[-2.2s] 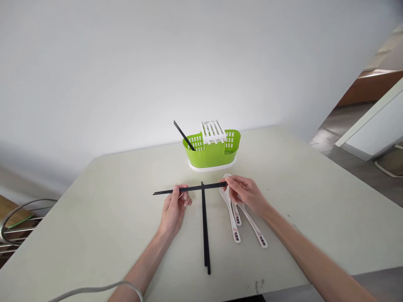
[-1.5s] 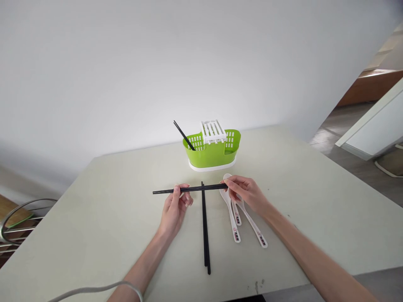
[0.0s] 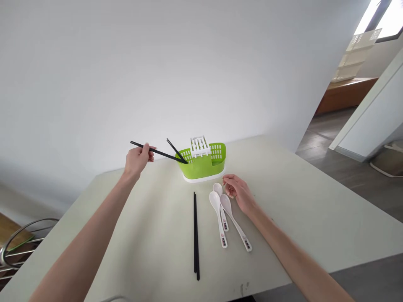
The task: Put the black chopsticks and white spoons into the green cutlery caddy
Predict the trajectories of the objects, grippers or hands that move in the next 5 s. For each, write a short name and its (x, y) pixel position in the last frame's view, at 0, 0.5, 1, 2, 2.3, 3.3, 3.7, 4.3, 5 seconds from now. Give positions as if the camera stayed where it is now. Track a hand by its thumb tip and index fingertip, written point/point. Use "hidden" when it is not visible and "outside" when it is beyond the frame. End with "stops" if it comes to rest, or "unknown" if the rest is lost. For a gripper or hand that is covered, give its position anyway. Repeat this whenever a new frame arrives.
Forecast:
pair of black chopsticks: (159, 153) (174, 152) (176, 153) stops
pair of black chopsticks: (196, 235) (196, 235) (196, 235) (196, 235) (180, 222) (195, 191) (189, 188) stops
left hand: (150, 144)/(156, 151) (172, 149)/(173, 155) (175, 148)/(174, 156) (197, 222)/(191, 222) (182, 222)/(184, 227) (189, 183)/(191, 186) (184, 184)/(186, 186) (186, 189)/(186, 194) (188, 190)/(188, 195)
right hand: (225, 179)/(224, 181) (224, 180)/(223, 182) (222, 179)/(223, 184) (223, 182)/(224, 185) (223, 182)/(224, 185) (217, 197)/(212, 198) (214, 198)/(205, 191) (212, 199)/(204, 192) (215, 188)/(213, 189)

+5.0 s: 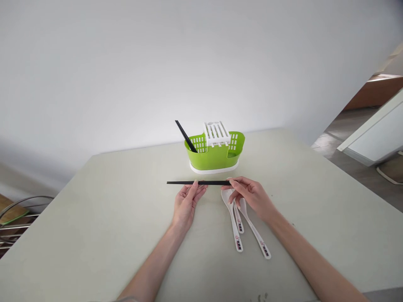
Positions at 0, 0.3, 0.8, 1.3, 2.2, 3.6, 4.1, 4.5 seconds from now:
pair of black chopsticks: (199, 183) (199, 181) (201, 181) (202, 181) (162, 133) (184, 137) stops
left hand: (198, 182)/(197, 187) (194, 180)/(197, 183) (194, 180)/(198, 182) (196, 180)/(199, 186) (163, 128)/(162, 136) (174, 148)/(179, 157) (184, 166)/(186, 173) (187, 170)/(189, 176)
right hand: (232, 182)/(226, 183) (232, 182)/(229, 185) (235, 179)/(230, 184) (235, 178)/(231, 183) (241, 176)/(235, 177) (242, 172)/(239, 174) (235, 177)/(235, 180) (235, 180)/(234, 181)

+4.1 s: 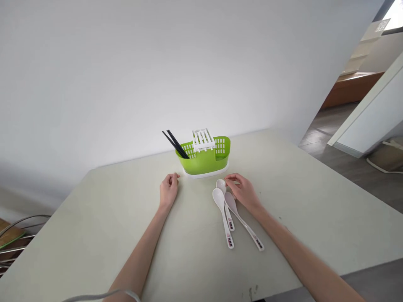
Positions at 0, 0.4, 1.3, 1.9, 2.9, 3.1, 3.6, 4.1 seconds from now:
white plastic spoon: (244, 223) (243, 223) (247, 226) (250, 227) (250, 227) (251, 227) (249, 231) (249, 234)
left hand: (177, 173)/(180, 180) (180, 176)/(183, 183) (181, 176)/(183, 183) (181, 177)/(184, 183) (199, 191)/(200, 194) (222, 211)/(222, 198) (227, 213)/(232, 208) (229, 216)/(226, 211)
right hand: (224, 179)/(226, 182) (225, 182)/(225, 184) (225, 186)/(224, 186) (225, 185)/(223, 185) (225, 183)/(225, 184) (225, 182)/(225, 184) (220, 184)/(221, 186) (217, 188)/(217, 188)

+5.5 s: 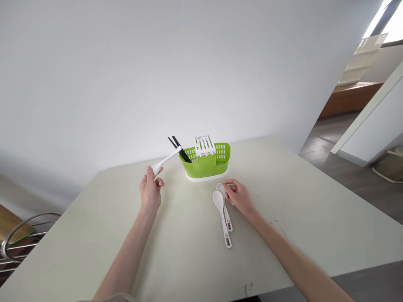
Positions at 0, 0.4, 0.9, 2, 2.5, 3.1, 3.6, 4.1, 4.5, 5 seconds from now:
white plastic spoon: (167, 159) (176, 160) (179, 156) stops
white plastic spoon: (223, 219) (223, 219) (223, 219) (223, 219) (223, 219) (222, 218) (224, 221) (229, 213) (231, 205) (223, 203)
left hand: (150, 165)/(157, 169) (163, 154)/(168, 161) (180, 149)/(174, 155) (171, 162)/(175, 171) (181, 174)/(182, 185) (183, 178)/(184, 188) (184, 178)/(185, 188) (184, 178)/(185, 188) (201, 185)/(201, 193) (231, 189)/(227, 191)
right hand: (223, 184)/(223, 187) (221, 185)/(221, 187) (221, 185)/(220, 188) (221, 186)/(220, 189) (221, 187)/(221, 188) (216, 194)/(218, 196) (214, 194)/(222, 202) (220, 184)/(226, 195) (225, 178)/(232, 190) (229, 176)/(230, 187)

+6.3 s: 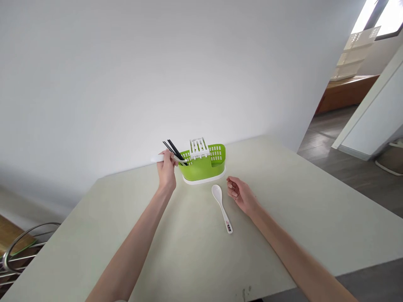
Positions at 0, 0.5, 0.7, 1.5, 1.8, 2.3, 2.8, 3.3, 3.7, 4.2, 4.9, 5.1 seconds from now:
white plastic spoon: (222, 209) (222, 209) (222, 209) (222, 209) (222, 209) (222, 209) (221, 208) (221, 211) (221, 210) (220, 214) (208, 200) (205, 195)
left hand: (171, 149)/(169, 157) (185, 156)/(182, 157) (182, 158)/(175, 159) (174, 155)/(173, 156) (173, 157)/(167, 154) (163, 170)/(167, 173) (175, 178)/(179, 184) (179, 180)/(182, 188) (185, 184)/(188, 191) (207, 202)/(207, 205) (195, 190)/(198, 200) (191, 188)/(193, 196)
right hand: (229, 177)/(228, 182) (227, 178)/(226, 183) (226, 178)/(226, 184) (225, 179)/(225, 184) (225, 179)/(225, 185) (224, 179)/(225, 186) (217, 191)/(221, 183) (212, 199)/(212, 200) (210, 194)/(212, 198) (206, 201)/(211, 205) (206, 201)/(211, 197) (209, 196)/(210, 196)

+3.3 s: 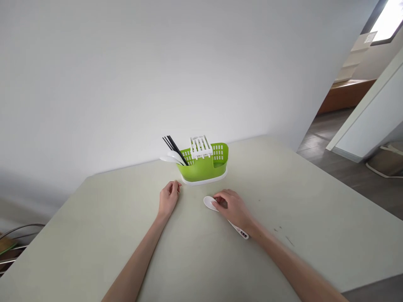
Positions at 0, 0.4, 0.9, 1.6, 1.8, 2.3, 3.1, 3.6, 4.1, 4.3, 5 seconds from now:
white plastic spoon: (225, 216) (227, 216) (226, 220) (212, 203) (208, 198) (147, 156) (173, 159) (172, 162) (179, 164) (185, 164) (185, 164)
left hand: (178, 181)/(181, 188) (185, 185)/(187, 193) (209, 205)/(208, 208) (197, 192)/(198, 203) (191, 190)/(193, 199) (127, 161)/(130, 172) (166, 163)/(169, 161) (164, 166)/(168, 160) (173, 168)/(178, 163) (174, 172)/(171, 164) (178, 187)/(171, 194)

